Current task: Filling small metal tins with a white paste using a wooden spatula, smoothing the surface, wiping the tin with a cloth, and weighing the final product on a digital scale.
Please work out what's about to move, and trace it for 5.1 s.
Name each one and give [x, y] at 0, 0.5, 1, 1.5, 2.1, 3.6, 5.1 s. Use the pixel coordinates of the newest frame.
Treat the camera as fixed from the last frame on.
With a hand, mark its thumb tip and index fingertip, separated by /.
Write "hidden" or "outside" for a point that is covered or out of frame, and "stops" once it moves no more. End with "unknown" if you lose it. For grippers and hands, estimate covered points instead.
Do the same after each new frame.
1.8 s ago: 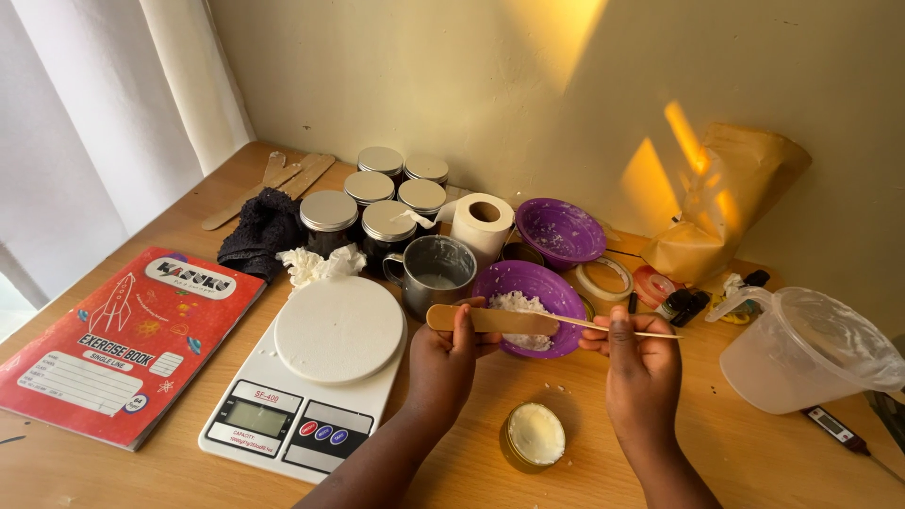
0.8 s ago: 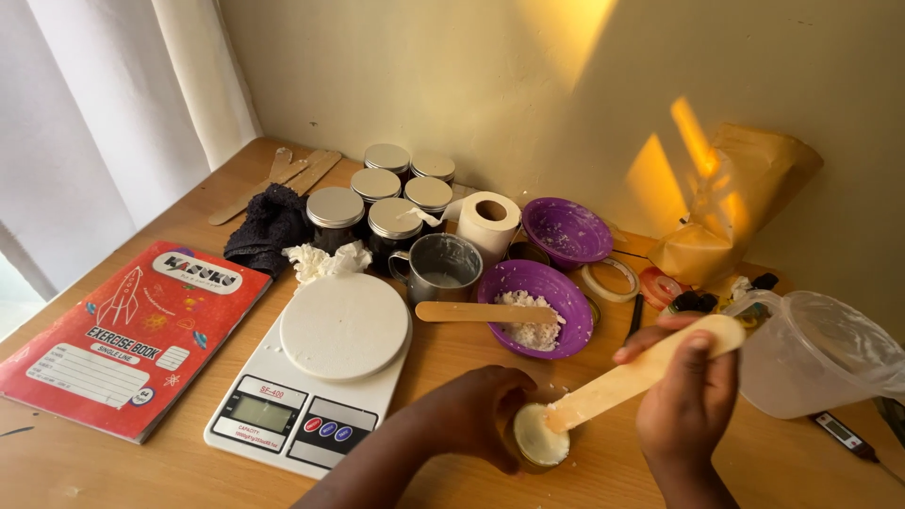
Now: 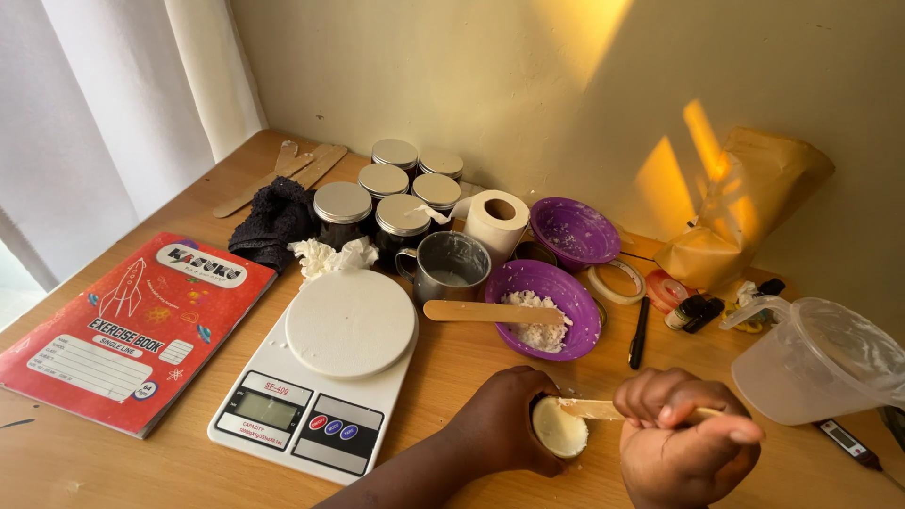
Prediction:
pale wooden spatula: [639, 411] [608, 428] [609, 415] [637, 404] [615, 410] [625, 377] [627, 413]
left hand: [568, 471]/[557, 404] [559, 468]/[556, 423] [559, 469]/[557, 424] [568, 472]/[564, 407] [567, 470]/[560, 405] [563, 473]/[568, 413] [560, 474]/[568, 415]
right hand: [756, 432]/[669, 423] [681, 487]/[619, 455] [686, 448]/[624, 434] [757, 403]/[670, 407] [685, 431]/[633, 429] [726, 319]/[672, 348] [713, 453]/[646, 433]

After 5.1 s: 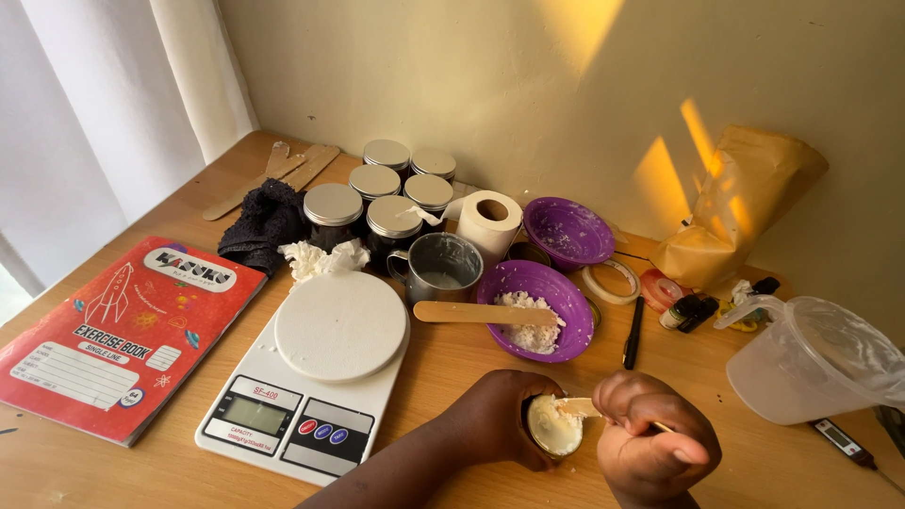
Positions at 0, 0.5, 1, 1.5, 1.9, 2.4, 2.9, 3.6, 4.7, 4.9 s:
pale wooden spatula: [615, 413] [606, 404] [606, 389] [613, 366] [619, 369] [641, 382] [667, 391] [657, 401] [592, 392] [601, 379]
left hand: [552, 474]/[560, 414] [551, 472]/[563, 416] [555, 473]/[556, 419] [556, 470]/[563, 420] [554, 474]/[566, 420] [551, 466]/[571, 405] [549, 473]/[565, 385] [562, 473]/[563, 388] [548, 472]/[549, 429] [550, 472]/[556, 429]
right hand: [699, 453]/[635, 432] [671, 433]/[616, 421] [682, 384]/[626, 389] [696, 335]/[636, 356] [714, 313]/[654, 340] [755, 346]/[676, 366] [810, 381]/[714, 383] [788, 399]/[693, 402] [659, 405]/[608, 405] [679, 371]/[624, 383]

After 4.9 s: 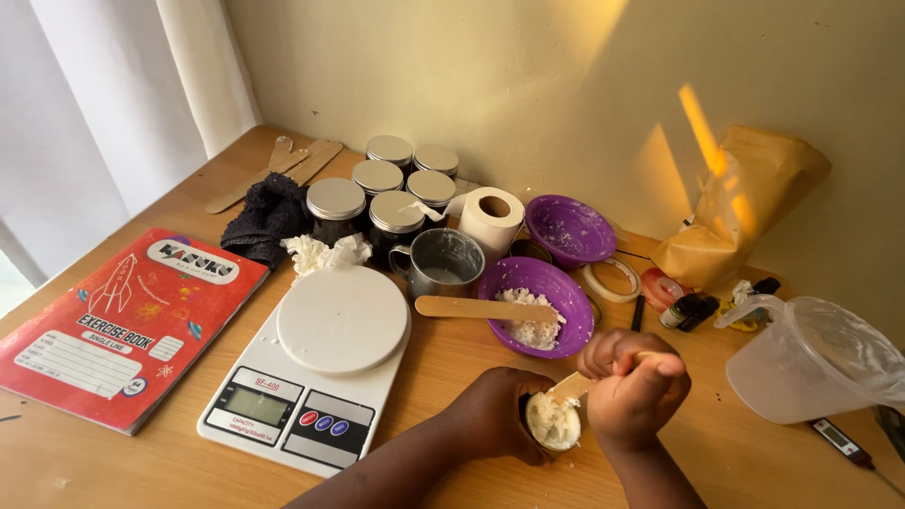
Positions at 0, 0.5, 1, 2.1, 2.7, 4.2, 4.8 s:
pale wooden spatula: [600, 373] [603, 362] [624, 370] [632, 404] [593, 399] [619, 373] [652, 386]
left hand: [547, 466]/[554, 423] [548, 469]/[559, 422] [543, 466]/[565, 412] [542, 454]/[553, 400] [533, 458]/[557, 407] [537, 462]/[563, 398] [531, 450]/[555, 389]
right hand: [677, 365]/[622, 377] [696, 309]/[639, 337] [714, 320]/[662, 347] [742, 432]/[663, 412] [659, 419]/[605, 414] [711, 322]/[658, 349] [780, 379]/[693, 382]

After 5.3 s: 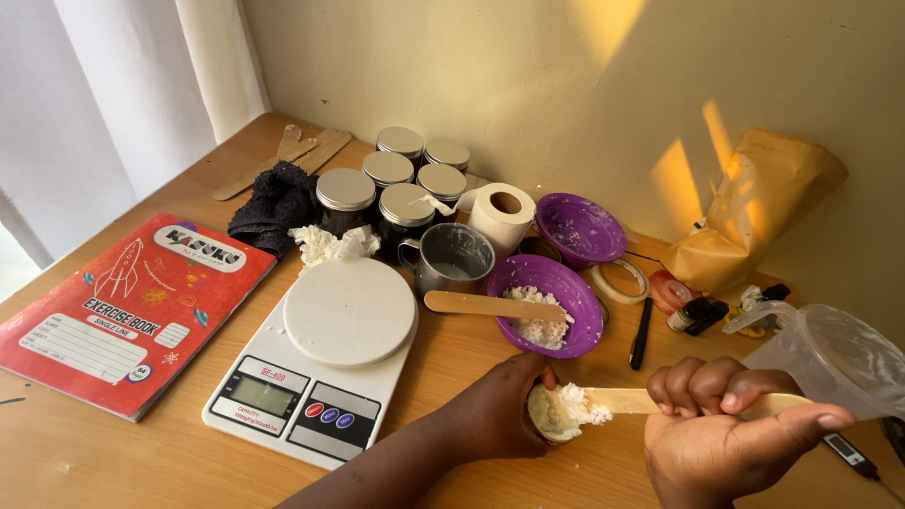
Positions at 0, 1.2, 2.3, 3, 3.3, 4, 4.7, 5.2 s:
pale wooden spatula: [686, 403] [611, 427] [632, 362] [634, 374] [643, 390] [686, 402] [671, 323] [673, 323]
small open jar of white paste: [552, 414] [550, 416] [551, 415] [552, 414] [553, 409] [562, 397] [562, 262] [565, 276]
left hand: [550, 447]/[549, 391] [541, 459]/[560, 414] [554, 460]/[563, 417] [548, 443]/[565, 375] [547, 446]/[545, 377] [570, 445]/[559, 375] [528, 271]/[577, 239] [532, 279]/[581, 247]
right hand: [838, 431]/[731, 408] [678, 476]/[616, 440] [729, 331]/[659, 352] [745, 342]/[670, 365] [757, 395]/[671, 389] [763, 391]/[708, 402] [701, 318]/[671, 309] [709, 321]/[681, 315]

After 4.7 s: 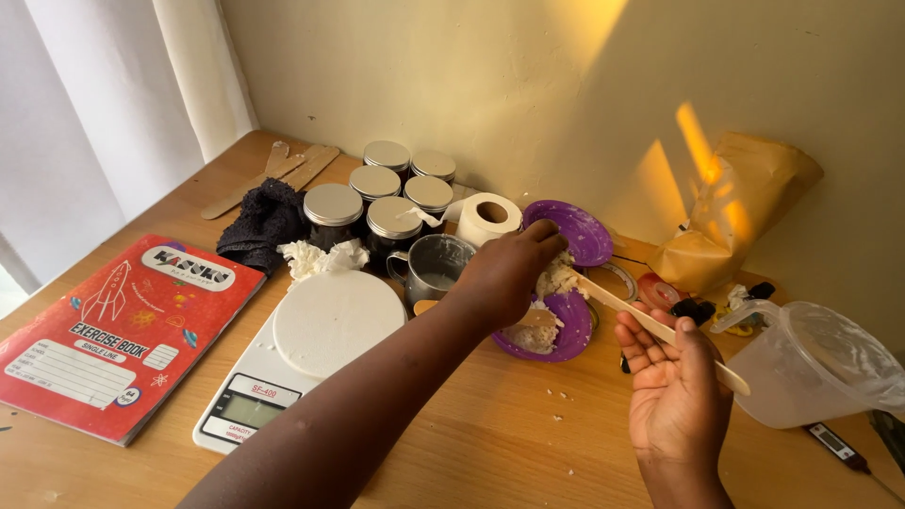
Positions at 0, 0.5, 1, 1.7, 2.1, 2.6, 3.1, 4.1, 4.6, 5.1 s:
pale wooden spatula: [658, 329] [660, 329] [641, 344] [580, 364] [637, 346] [625, 339] [641, 341] [646, 344] [625, 346] [638, 344]
small open jar of white paste: [549, 271] [552, 285] [544, 291] [541, 295] [543, 291] [542, 277] [538, 282] [542, 280] [554, 269] [516, 411]
left hand: [515, 282]/[563, 248] [519, 290]/[567, 256] [517, 293]/[570, 271] [524, 290]/[570, 273] [512, 287]/[559, 276] [517, 274]/[564, 260] [499, 290]/[553, 263] [515, 291]/[569, 271] [530, 292]/[552, 233] [508, 460]/[517, 389]
right hand: [686, 324]/[657, 316] [695, 326]/[668, 321] [640, 336]/[620, 338] [564, 377]/[564, 374] [630, 339]/[623, 341] [622, 325]/[610, 331] [647, 339]/[643, 336] [641, 333]/[634, 339] [613, 334]/[611, 343] [630, 326]/[624, 327]

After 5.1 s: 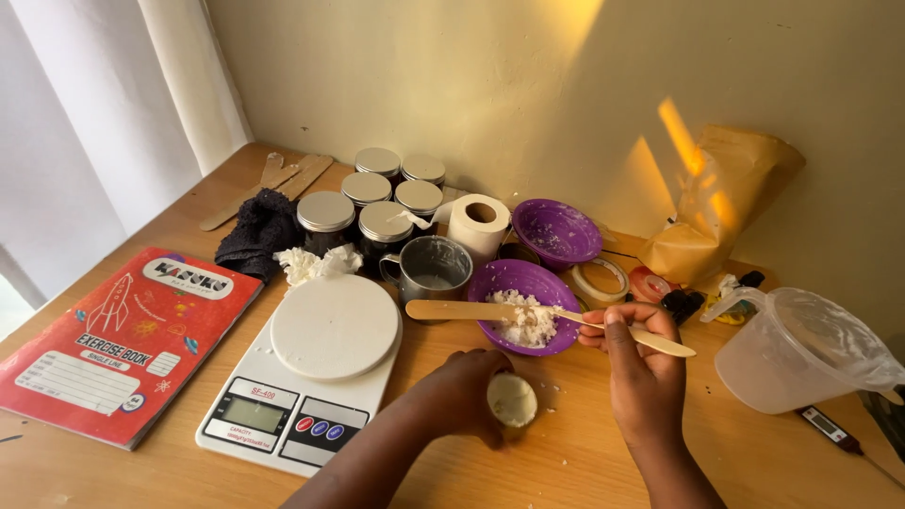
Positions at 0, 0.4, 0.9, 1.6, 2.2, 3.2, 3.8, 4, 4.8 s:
wooden spatula: [471, 311] [469, 310] [461, 297] [502, 315] [486, 311] [485, 313] [496, 319] [496, 318] [484, 302]
pale wooden spatula: [622, 331] [559, 350] [557, 352] [605, 331] [617, 333] [595, 339] [623, 330] [605, 333] [635, 330]
left hand: [502, 449]/[510, 381] [435, 281]/[464, 311] [415, 282]/[451, 299] [473, 301]/[477, 345] [459, 302]/[469, 348] [450, 298]/[475, 320] [464, 303]/[483, 325] [468, 302]/[487, 326] [463, 291]/[481, 295]
right hand: [614, 314]/[609, 316] [551, 366]/[540, 352] [550, 369]/[547, 372] [599, 320]/[584, 323] [618, 321]/[602, 323] [581, 343]/[559, 340] [630, 317]/[630, 317] [596, 318]/[609, 328] [622, 322]/[637, 308]

